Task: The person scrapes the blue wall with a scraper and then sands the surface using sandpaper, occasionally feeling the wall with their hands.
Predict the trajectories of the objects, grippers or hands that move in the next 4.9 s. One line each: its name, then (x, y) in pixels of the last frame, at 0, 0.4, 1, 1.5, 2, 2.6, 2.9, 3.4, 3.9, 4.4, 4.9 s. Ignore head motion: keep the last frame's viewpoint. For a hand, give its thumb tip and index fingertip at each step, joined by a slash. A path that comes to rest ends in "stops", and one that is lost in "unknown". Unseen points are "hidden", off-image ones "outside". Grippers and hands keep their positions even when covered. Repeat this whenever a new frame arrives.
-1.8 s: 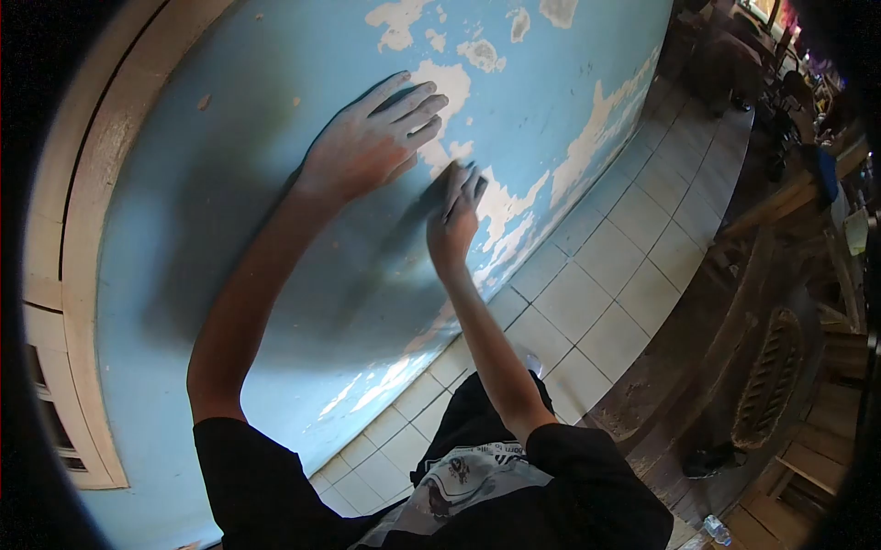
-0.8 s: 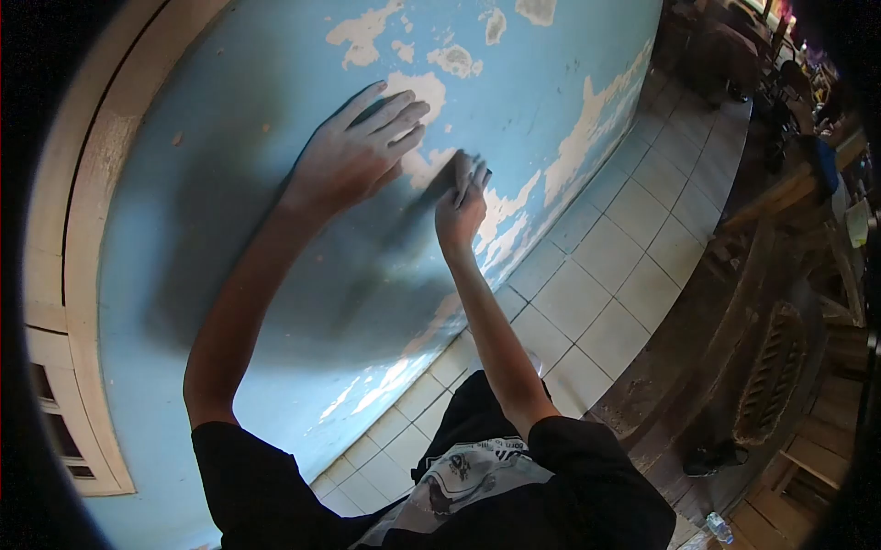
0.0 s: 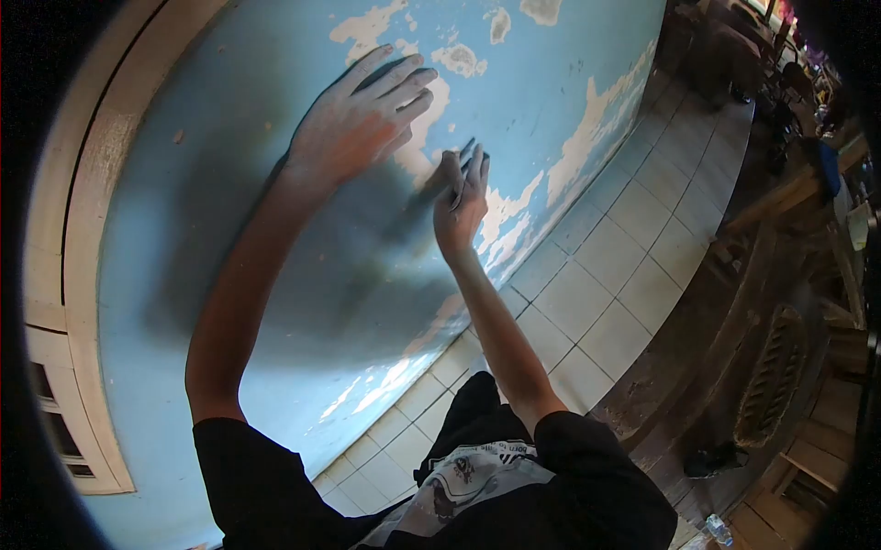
folded gray-brown sandpaper: (463, 162) (460, 166) (448, 182) (449, 175) (471, 151) (465, 170) (463, 172) (456, 148) (448, 112) (456, 90) (478, 72)
left hand: (403, 118)/(424, 88) (402, 123)/(420, 92) (398, 119)/(425, 85) (398, 122)/(427, 85) (402, 115)/(414, 92) (400, 124)/(426, 87) (402, 123)/(426, 86) (372, 98)/(404, 69) (357, 98)/(371, 65) (353, 90)/(372, 58) (353, 91)/(369, 57)
right hand: (456, 185)/(455, 149) (450, 184)/(452, 151) (437, 199)/(432, 167) (441, 187)/(441, 154) (457, 173)/(462, 135) (456, 192)/(460, 153) (456, 190)/(456, 154) (447, 166)/(456, 129) (429, 145)/(443, 95) (432, 125)/(442, 115) (459, 92)/(465, 94)

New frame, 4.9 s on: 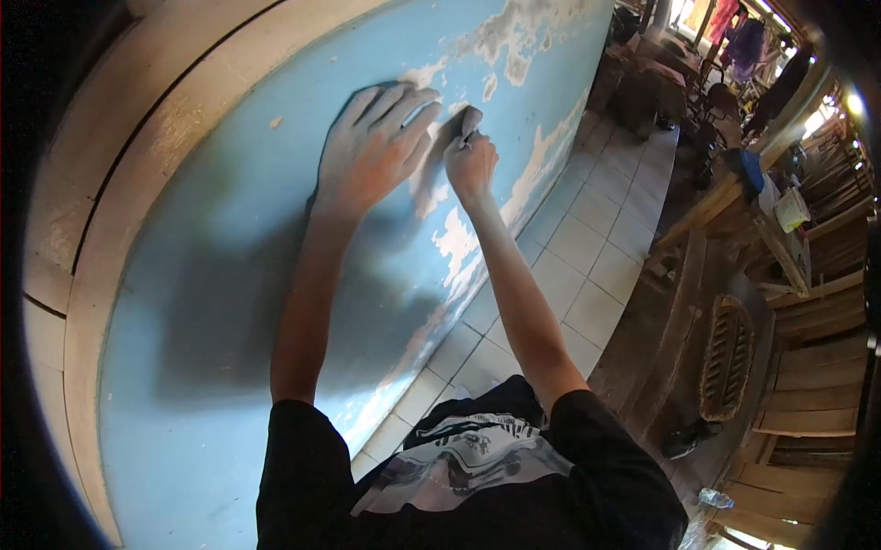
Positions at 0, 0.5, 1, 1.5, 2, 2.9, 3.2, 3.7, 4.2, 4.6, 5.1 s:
folded gray-brown sandpaper: (471, 124) (476, 124) (496, 134) (495, 118) (485, 140) (520, 102) (520, 116) (513, 126) (525, 99) (510, 110) (526, 107)
left hand: (415, 128)/(432, 105) (422, 133)/(437, 115) (430, 146)/(446, 123) (429, 142)/(444, 120) (433, 138)/(440, 123) (435, 137)/(441, 125) (446, 137)/(441, 124) (443, 133)/(441, 121) (440, 134)/(440, 123) (435, 136)/(437, 125) (430, 139)/(437, 128)
right hand: (456, 139)/(458, 141) (468, 135)/(470, 106) (479, 147)/(479, 142) (470, 132)/(485, 109) (461, 160)/(477, 134) (499, 102)/(512, 93) (516, 116)/(524, 110) (507, 131)/(513, 114) (508, 100)/(526, 90) (507, 122)/(513, 105) (517, 118)/(525, 104)

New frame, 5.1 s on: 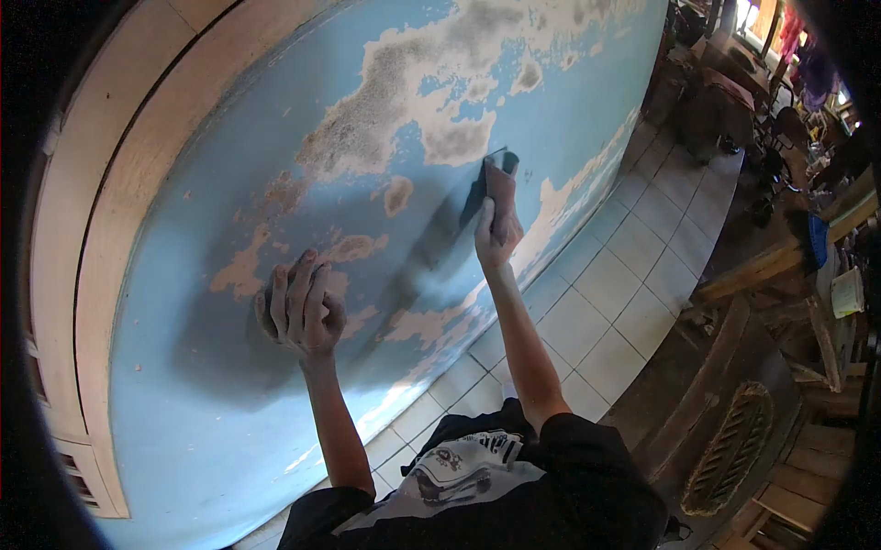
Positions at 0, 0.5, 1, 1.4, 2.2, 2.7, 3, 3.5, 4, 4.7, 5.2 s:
folded gray-brown sandpaper: (500, 181) (506, 157) (525, 153) (512, 157) (510, 172) (507, 168) (509, 169) (491, 167) (498, 166) (554, 132) (542, 135)
left hand: (315, 287)/(325, 267) (315, 288)/(321, 270) (319, 295)/(320, 276) (311, 292)/(315, 270) (390, 202)/(422, 177) (436, 139)/(456, 109) (436, 128)/(460, 100) (421, 152)/(449, 126) (392, 182)/(412, 165) (378, 190)/(399, 170) (373, 187)/(396, 161)
right hand: (484, 199)/(497, 177) (488, 173)/(516, 143) (513, 159)/(530, 137) (490, 172)/(506, 140) (483, 206)/(505, 163) (478, 198)/(499, 158) (484, 194)/(496, 163) (475, 199)/(479, 172) (482, 199)/(487, 162) (534, 165)/(538, 119) (526, 169)/(522, 125)

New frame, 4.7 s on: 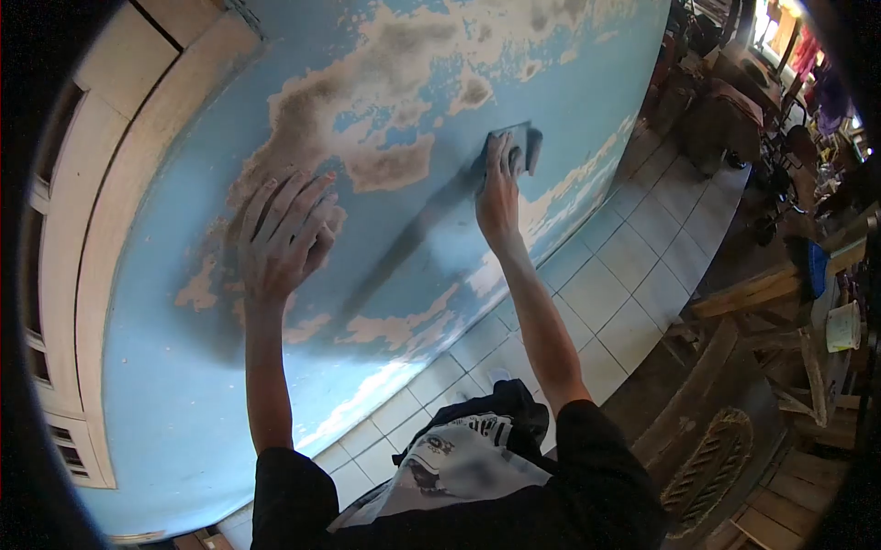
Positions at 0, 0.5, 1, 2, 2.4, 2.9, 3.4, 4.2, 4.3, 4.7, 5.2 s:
folded gray-brown sandpaper: (515, 147) (497, 151) (456, 162) (474, 176) (433, 196) (361, 224) (366, 202) (391, 225) (359, 258) (375, 235) (346, 169)
left hand: (310, 219)/(327, 201) (308, 214)/(327, 191) (315, 216)/(338, 188) (295, 234)/(315, 206) (244, 286)/(247, 251) (254, 284)/(255, 253) (253, 287)/(260, 263) (251, 286)/(260, 266) (253, 284)/(262, 263) (254, 288)/(261, 269) (253, 292)/(263, 269)
right hand: (493, 180)/(497, 134) (480, 186)/(475, 142) (453, 204)/(436, 171) (451, 204)/(452, 167) (413, 236)/(412, 194) (348, 255)/(327, 223) (349, 243)/(329, 220) (370, 264)/(357, 232) (366, 279)/(350, 258) (368, 267)/(350, 236) (310, 230)/(300, 188)

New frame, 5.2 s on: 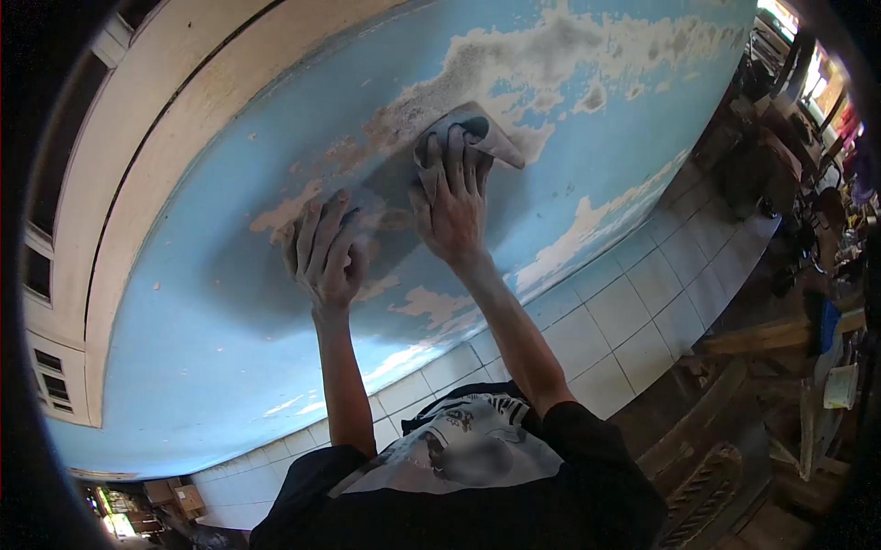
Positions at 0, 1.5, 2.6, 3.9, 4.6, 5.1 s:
folded gray-brown sandpaper: (471, 135) (439, 200) (400, 204) (424, 193) (449, 202) (322, 294)
left hand: (337, 236)/(358, 214) (353, 251)/(368, 227) (448, 232)/(396, 188) (442, 201)/(412, 180) (482, 205)/(455, 181) (379, 262)/(360, 254)
right hand: (416, 186)/(420, 141) (435, 231)/(433, 219) (465, 125)/(465, 122) (480, 111)/(441, 95) (489, 114)/(448, 104) (494, 106)/(451, 103)

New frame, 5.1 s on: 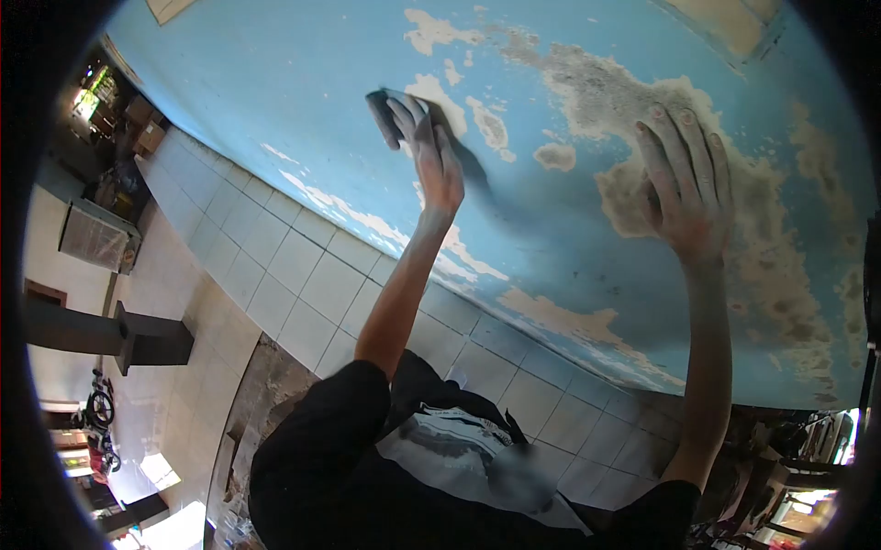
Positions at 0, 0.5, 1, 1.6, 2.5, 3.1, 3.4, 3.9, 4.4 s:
folded gray-brown sandpaper: (399, 118) (497, 194) (491, 173) (511, 143) (500, 196) (472, 144) (480, 155) (450, 112) (518, 157)
left hand: (457, 152)/(455, 132) (522, 224)/(520, 190) (532, 197)/(514, 161) (538, 170)/(545, 132) (519, 222)/(520, 192) (509, 173)/(497, 133) (511, 178)/(502, 140) (499, 146)/(470, 108) (552, 189)/(547, 147)
right hand: (658, 171)/(638, 127) (629, 176)/(611, 138) (634, 177)/(611, 139) (617, 173)/(612, 134) (675, 170)/(662, 127) (657, 167)/(633, 120) (660, 166)/(637, 118) (664, 167)/(645, 116) (648, 171)/(627, 125)

